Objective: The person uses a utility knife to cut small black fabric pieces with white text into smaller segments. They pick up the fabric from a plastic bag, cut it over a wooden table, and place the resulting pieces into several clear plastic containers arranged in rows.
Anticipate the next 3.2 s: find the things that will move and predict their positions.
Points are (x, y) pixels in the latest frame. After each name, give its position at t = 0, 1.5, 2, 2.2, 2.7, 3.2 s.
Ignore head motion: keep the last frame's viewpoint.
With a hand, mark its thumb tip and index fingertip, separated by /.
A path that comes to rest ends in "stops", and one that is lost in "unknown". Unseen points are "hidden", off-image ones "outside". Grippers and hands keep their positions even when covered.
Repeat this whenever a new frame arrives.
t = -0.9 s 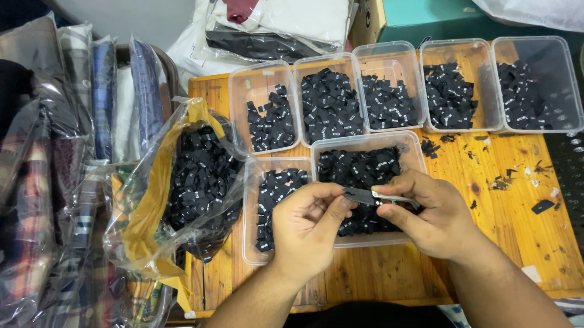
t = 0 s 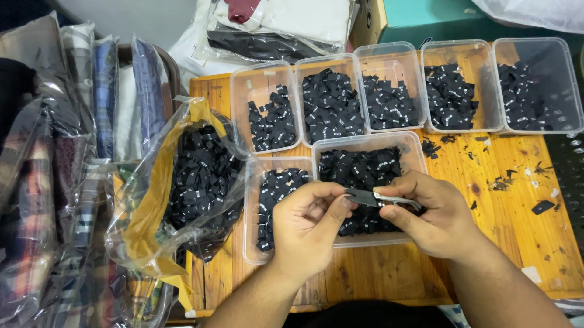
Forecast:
small metal cutter with dark blade: (381, 200) (383, 203) (383, 203) (383, 204) (398, 189) (396, 184)
small black fabric label with white text: (349, 195) (350, 200) (350, 201) (351, 201) (349, 187) (349, 179)
left hand: (346, 200)/(345, 194) (354, 207)/(353, 202) (355, 207)/(352, 202) (356, 207)/(353, 204) (345, 198)/(347, 186) (327, 192)/(344, 175)
right hand: (384, 210)/(383, 195) (383, 214)/(383, 197) (384, 214)/(383, 197) (385, 213)/(384, 199) (402, 197)/(401, 187) (402, 192)/(399, 182)

